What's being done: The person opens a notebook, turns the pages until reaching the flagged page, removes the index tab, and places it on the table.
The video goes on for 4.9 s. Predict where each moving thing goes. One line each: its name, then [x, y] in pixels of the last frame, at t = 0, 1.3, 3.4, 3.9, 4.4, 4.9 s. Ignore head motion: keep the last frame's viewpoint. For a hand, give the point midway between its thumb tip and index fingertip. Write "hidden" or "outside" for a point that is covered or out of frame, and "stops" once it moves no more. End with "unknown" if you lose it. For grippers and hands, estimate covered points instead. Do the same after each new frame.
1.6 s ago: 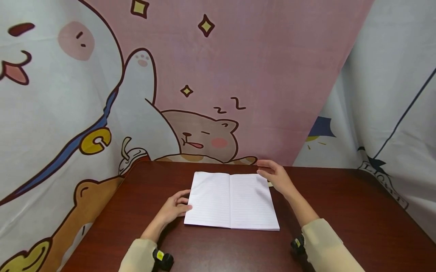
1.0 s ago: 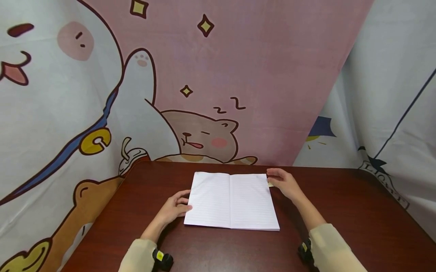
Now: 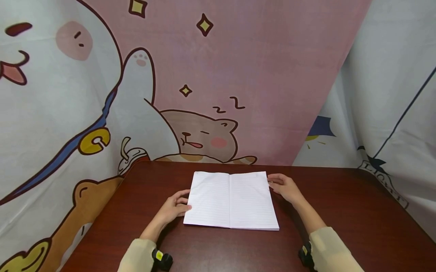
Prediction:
right hand: [273, 181] [271, 182] [255, 182] [249, 189] [244, 192] [241, 195]

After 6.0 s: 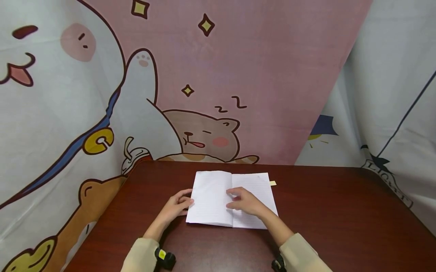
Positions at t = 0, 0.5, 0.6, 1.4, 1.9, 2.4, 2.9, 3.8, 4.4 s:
right hand: [231, 200] [232, 198] [232, 197] [242, 188] [250, 183] [258, 179] [266, 177] [272, 179] [273, 182]

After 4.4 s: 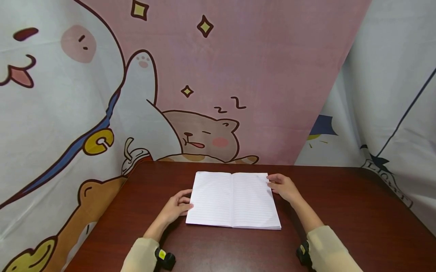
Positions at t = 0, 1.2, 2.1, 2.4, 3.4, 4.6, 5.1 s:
right hand: [273, 182] [274, 181] [273, 182] [274, 181] [269, 176] [253, 175] [241, 175]

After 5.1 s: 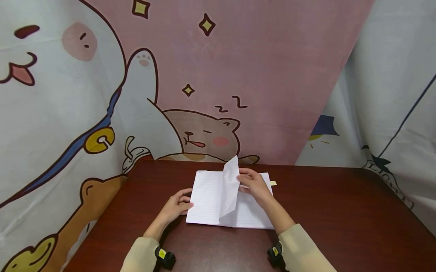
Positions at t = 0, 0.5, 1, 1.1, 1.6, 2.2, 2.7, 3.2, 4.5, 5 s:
right hand: [242, 175] [230, 181] [222, 184] [221, 184] [218, 185] [216, 184] [219, 182] [236, 177] [276, 179] [277, 175]

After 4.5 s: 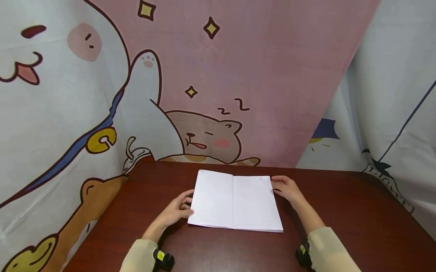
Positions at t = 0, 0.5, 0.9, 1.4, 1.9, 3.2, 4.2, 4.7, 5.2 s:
right hand: [277, 181] [278, 177] [278, 180] [273, 185] [269, 184] [252, 190] [241, 195] [234, 198] [239, 197]

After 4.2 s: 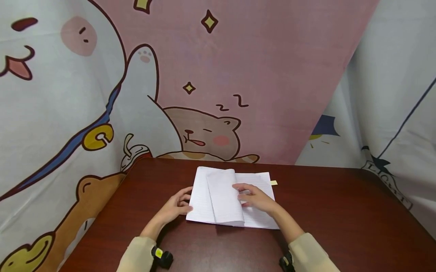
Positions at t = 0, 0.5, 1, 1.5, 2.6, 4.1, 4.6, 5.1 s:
right hand: [240, 193] [233, 196] [237, 195] [252, 188] [276, 179] [277, 179] [275, 179] [274, 184]

